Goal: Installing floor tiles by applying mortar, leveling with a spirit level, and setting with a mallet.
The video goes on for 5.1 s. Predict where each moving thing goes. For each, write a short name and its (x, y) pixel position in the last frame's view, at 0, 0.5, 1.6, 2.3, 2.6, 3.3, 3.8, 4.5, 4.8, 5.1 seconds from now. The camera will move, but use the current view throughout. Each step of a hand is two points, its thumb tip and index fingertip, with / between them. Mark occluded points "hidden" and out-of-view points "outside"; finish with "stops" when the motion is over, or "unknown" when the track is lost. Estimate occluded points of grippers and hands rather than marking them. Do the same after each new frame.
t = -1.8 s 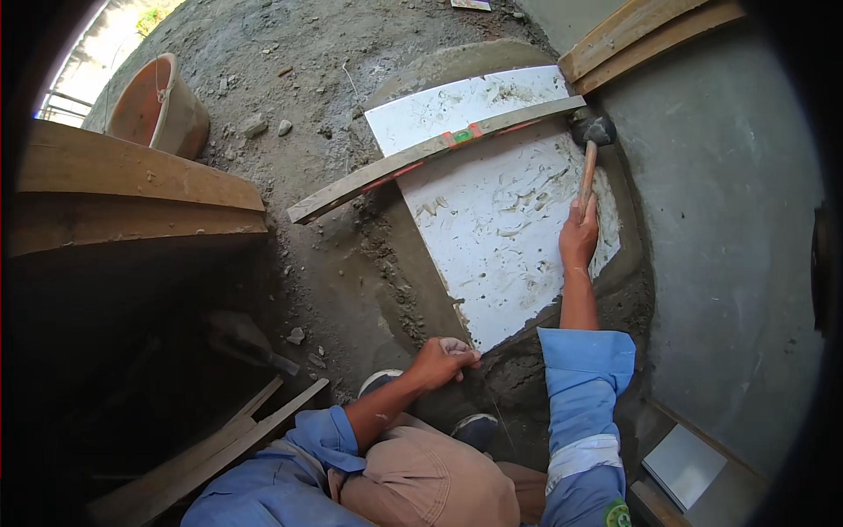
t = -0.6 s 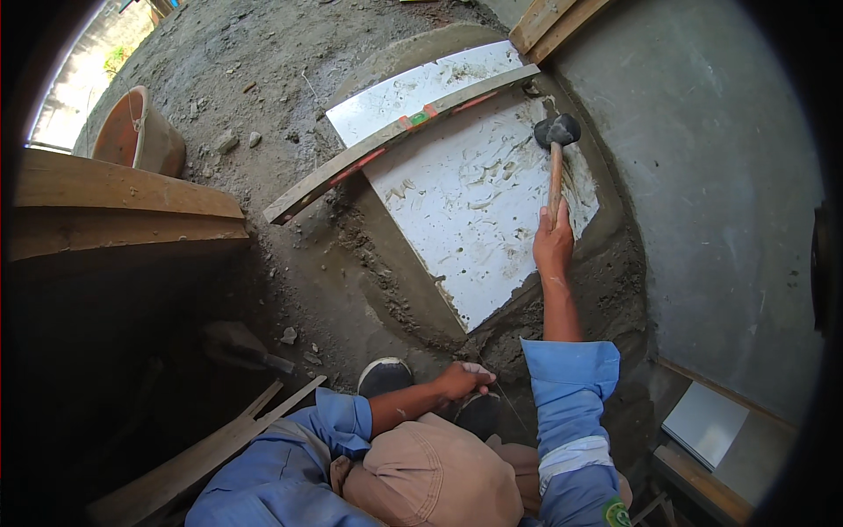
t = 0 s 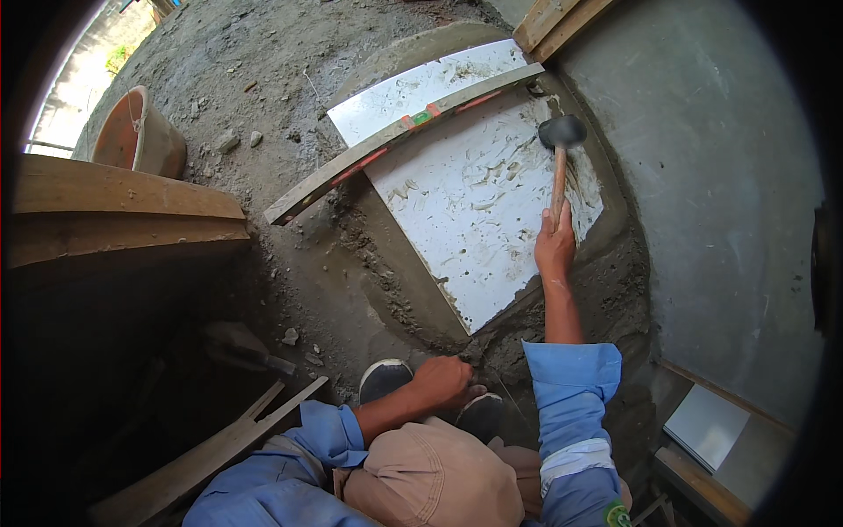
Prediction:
black rubber mallet with wooden handle: (560, 161) (560, 159) (560, 164) (597, 127) (582, 107) (562, 127) (570, 122) (580, 111) (595, 109) (604, 117)
left hand: (481, 391)/(460, 383) (481, 384)/(464, 371) (513, 248)/(512, 178) (531, 233)/(527, 166) unknown
right hand: (546, 211)/(564, 198) (546, 210)/(564, 198) (547, 213)/(566, 202) (579, 188)/(586, 178) (569, 163)/(583, 151) (572, 175)/(588, 165) (563, 177)/(575, 169) (572, 168)/(586, 158) stops

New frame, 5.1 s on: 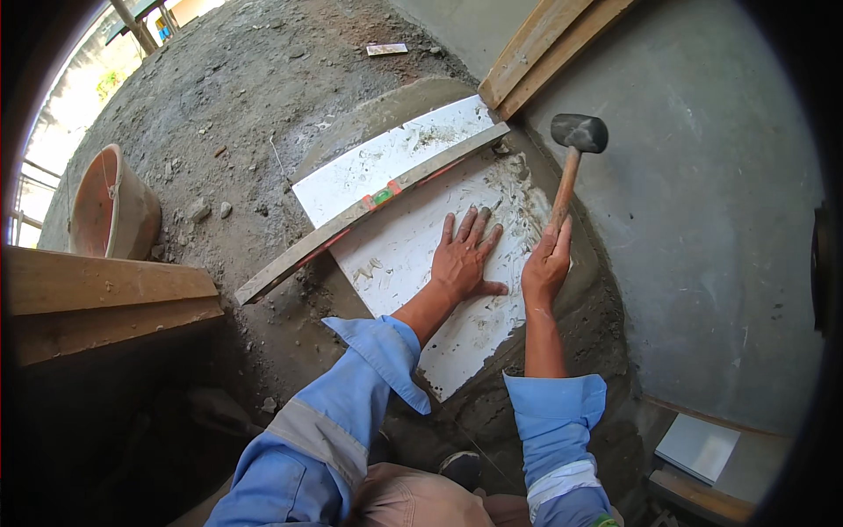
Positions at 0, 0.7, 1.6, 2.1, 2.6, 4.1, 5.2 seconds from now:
black rubber mallet with wooden handle: (570, 169) (544, 297) (516, 290) (517, 288) (643, 198) (583, 174) (564, 195)
long spirit level with green vial: (378, 198) (374, 190) (413, 174) stops
left hand: (506, 293)/(498, 225) (350, 228)/(347, 191) (471, 269)/(462, 221) unknown
right hand: (540, 223)/(556, 210) (518, 354)/(512, 344) (498, 352)/(497, 338) (499, 349)/(498, 337) (574, 261)/(595, 248) (547, 235)/(571, 221) (532, 257)/(546, 245)

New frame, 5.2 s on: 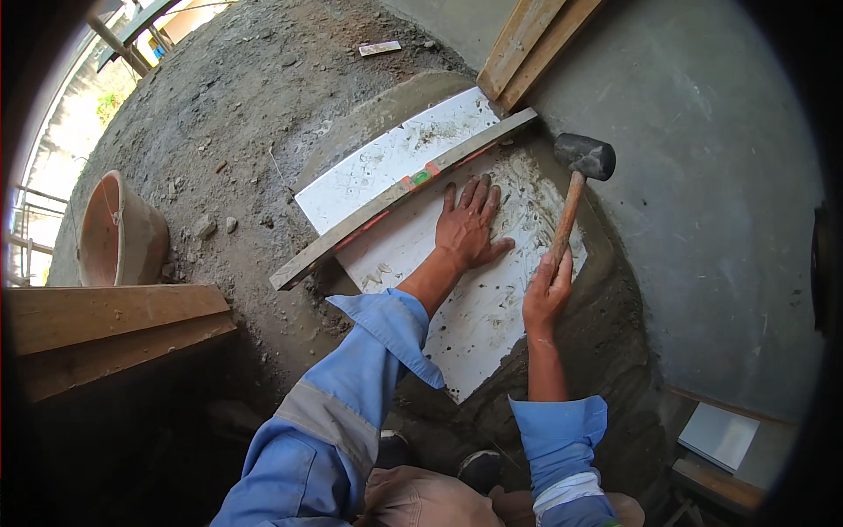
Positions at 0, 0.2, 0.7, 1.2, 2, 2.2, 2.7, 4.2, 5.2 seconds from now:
black rubber mallet with wooden handle: (574, 190) (548, 203) (535, 203) (532, 201) (535, 191) (537, 196) (532, 192) (536, 274) (572, 313)
left hand: (512, 243)/(494, 187) (512, 245)/(495, 188) (515, 245)/(492, 188) (513, 243)/(490, 185) (476, 268)/(482, 209) (455, 305)/(465, 242) (466, 325)/(466, 254) unknown
right hand: (546, 255)/(559, 242) (532, 265)/(540, 253) (523, 266)/(534, 260) (519, 261)/(533, 255) (523, 247)/(538, 237) (525, 250)/(540, 238) (525, 248)/(540, 238) (527, 339)/(542, 324) (540, 376)/(547, 361)

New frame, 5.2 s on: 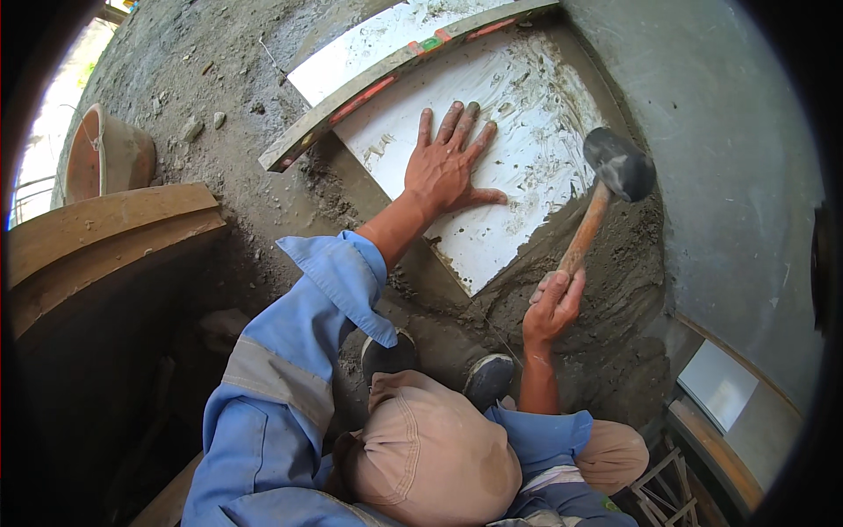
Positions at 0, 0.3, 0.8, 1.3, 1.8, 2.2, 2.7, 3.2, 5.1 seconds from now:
black rubber mallet with wooden handle: (597, 208) (560, 196) (590, 179) (559, 109) (549, 108) (543, 103) (547, 100) (545, 101) (574, 103)
right hand: (561, 272)/(567, 258) (549, 262)/(564, 253) (558, 247)/(567, 233) (553, 176)/(551, 176) (537, 176)/(543, 174) (532, 171)/(542, 170) (534, 170)/(545, 167) (535, 173)/(541, 169) (582, 160)/(552, 162)

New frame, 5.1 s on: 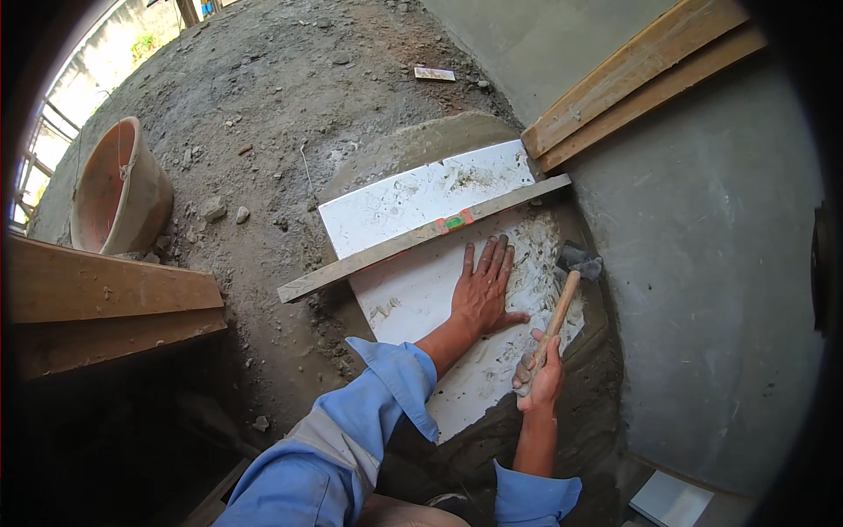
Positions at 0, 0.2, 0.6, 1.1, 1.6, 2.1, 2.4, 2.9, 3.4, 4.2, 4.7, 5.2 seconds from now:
black rubber mallet with wooden handle: (566, 295) (567, 295) (531, 296) (531, 296) (531, 296) (531, 296) (531, 296) (531, 296) (531, 296) (531, 296) (528, 288) (493, 309)
long spirit level with green vial: (450, 223) (450, 223) (450, 223) (450, 223) (450, 223) (450, 223) (450, 223) (450, 223) (419, 211) (438, 229) (438, 229) (432, 237)
flat rectangular steel trowel: hidden hidden hidden hidden hidden hidden hidden hidden hidden outside (498, 524) (595, 449)
right hand: (560, 338)/(534, 335) (559, 335)/(535, 332) (533, 352)/(524, 345) (518, 321)/(542, 303) (517, 316)/(542, 298) (518, 313)/(541, 295) (519, 311)/(540, 294) (517, 297)/(536, 282) (527, 310)/(525, 299) outside outside (594, 476)/(594, 468)

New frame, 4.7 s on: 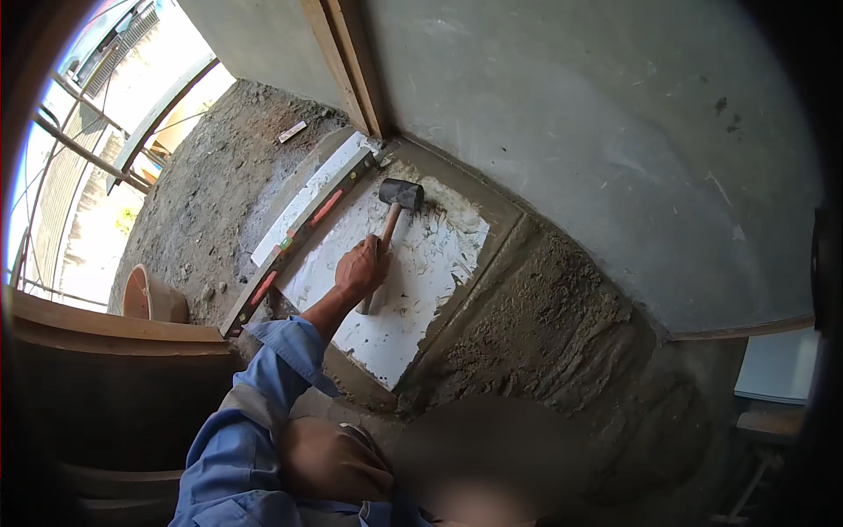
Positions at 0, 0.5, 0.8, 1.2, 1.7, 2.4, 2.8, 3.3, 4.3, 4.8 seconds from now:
black rubber mallet with wooden handle: (389, 229) (353, 258) stops
flat rectangular steel trowel: (544, 474) (582, 345) (430, 184) (386, 173) (399, 195) (407, 192) (422, 197) (522, 284) (553, 311) (453, 146)
left hand: (390, 259)/(374, 251) (345, 244)/(326, 221) (309, 241)/(300, 242) (306, 249)/(302, 240) (305, 252)/(297, 230) (378, 272)/(350, 226) (374, 266)/(345, 221) unknown
right hand: (586, 523)/(604, 520) (593, 377)/(598, 369) (439, 173)/(448, 191) (384, 162)/(404, 167) (407, 183)/(428, 187) (417, 178)/(415, 196) (435, 181)/(444, 200) (529, 290)/(524, 300) (566, 324)/(559, 333) (455, 187)/(460, 176)

